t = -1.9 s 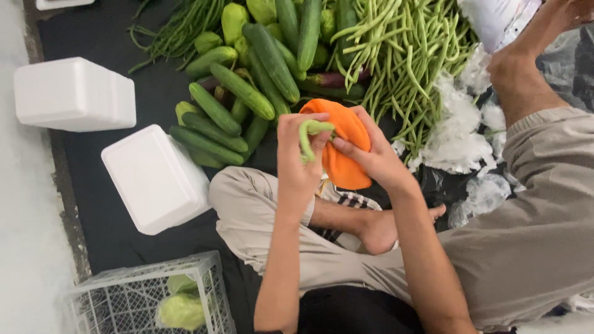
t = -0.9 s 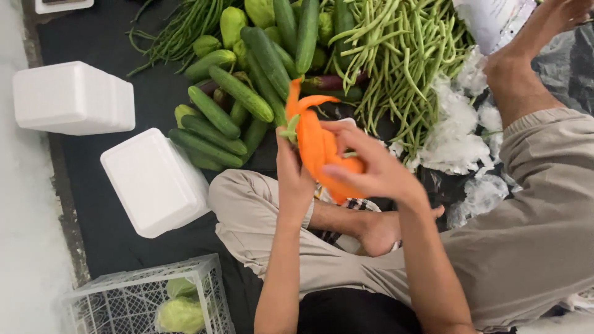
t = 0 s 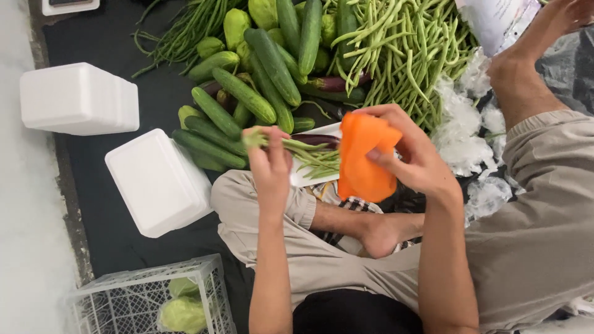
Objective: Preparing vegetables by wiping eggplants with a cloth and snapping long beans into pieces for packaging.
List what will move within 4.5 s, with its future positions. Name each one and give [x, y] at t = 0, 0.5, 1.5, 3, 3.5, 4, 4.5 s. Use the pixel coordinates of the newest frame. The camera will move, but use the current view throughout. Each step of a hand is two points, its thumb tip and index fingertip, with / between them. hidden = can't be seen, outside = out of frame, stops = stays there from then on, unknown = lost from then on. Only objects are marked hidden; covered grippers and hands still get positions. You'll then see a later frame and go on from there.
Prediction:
orange cloth: [367, 156] [340, 175] [350, 168] [336, 178] [354, 156] [401, 167] [415, 169]
small bunch of green beans: [283, 145] [290, 151] [297, 153] [293, 143] [262, 152] [292, 153] [306, 146]
left hand: [277, 128]/[277, 133] [309, 154]/[317, 150] [299, 139]/[306, 145] [309, 133]/[315, 122] [250, 130]/[265, 140] [278, 135]/[292, 136] [312, 137]/[320, 146]
right hand: [368, 154]/[360, 135] [326, 172]/[318, 140] [347, 165]/[338, 145] [345, 172]/[332, 168] [371, 162]/[354, 131] [383, 174]/[386, 144] [331, 151]/[320, 137]

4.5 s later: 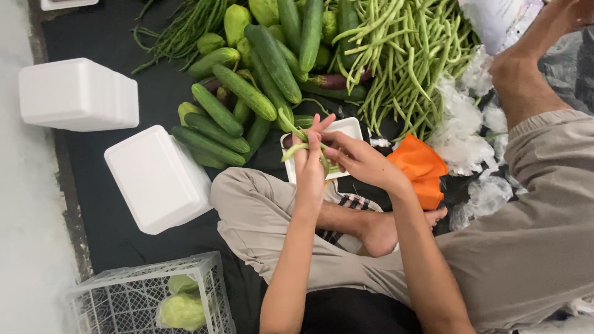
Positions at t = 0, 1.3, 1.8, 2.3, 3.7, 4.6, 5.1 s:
orange cloth: [420, 170] [420, 170] [420, 170] [420, 170] [323, 141] [410, 180] [414, 180]
small bunch of green beans: [305, 144] [304, 145] [298, 143] [290, 152] [290, 156] [291, 156] [307, 153]
left hand: [311, 135]/[319, 144] [296, 132]/[309, 137] [268, 140]/[288, 133] [248, 138]/[276, 151] [259, 131]/[288, 158] [246, 130]/[260, 143] [278, 138]/[289, 148]
right hand: [330, 149]/[319, 135] [327, 151]/[322, 154] [335, 140]/[332, 145] [321, 170]/[326, 149] [315, 169]/[315, 143] [348, 174]/[356, 155] [326, 150]/[325, 149]

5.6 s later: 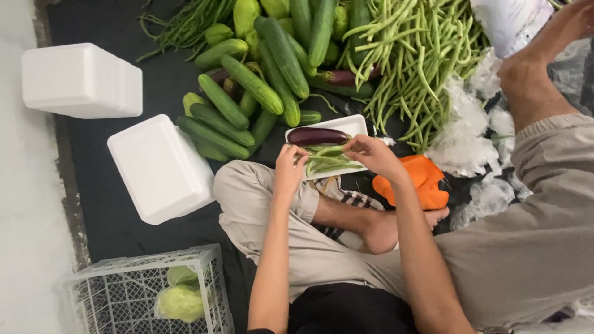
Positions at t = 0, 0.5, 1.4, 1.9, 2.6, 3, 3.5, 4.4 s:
small bunch of green beans: [323, 155] [325, 160] [331, 156] [329, 155] [330, 157] [337, 155] stops
left hand: [307, 157]/[305, 157] [309, 165]/[313, 161] [319, 159]/[311, 159] [303, 156]/[302, 151] [305, 155]/[311, 155] [325, 169]/[325, 159] [329, 166]/[324, 156] [308, 153]/[319, 152]
right hand: [349, 155]/[347, 150] [359, 158]/[355, 151] [347, 151]/[344, 153] [356, 157]/[351, 146] [354, 147]/[349, 149] [362, 151]/[362, 138] [355, 158]/[368, 134] [355, 168]/[360, 162]

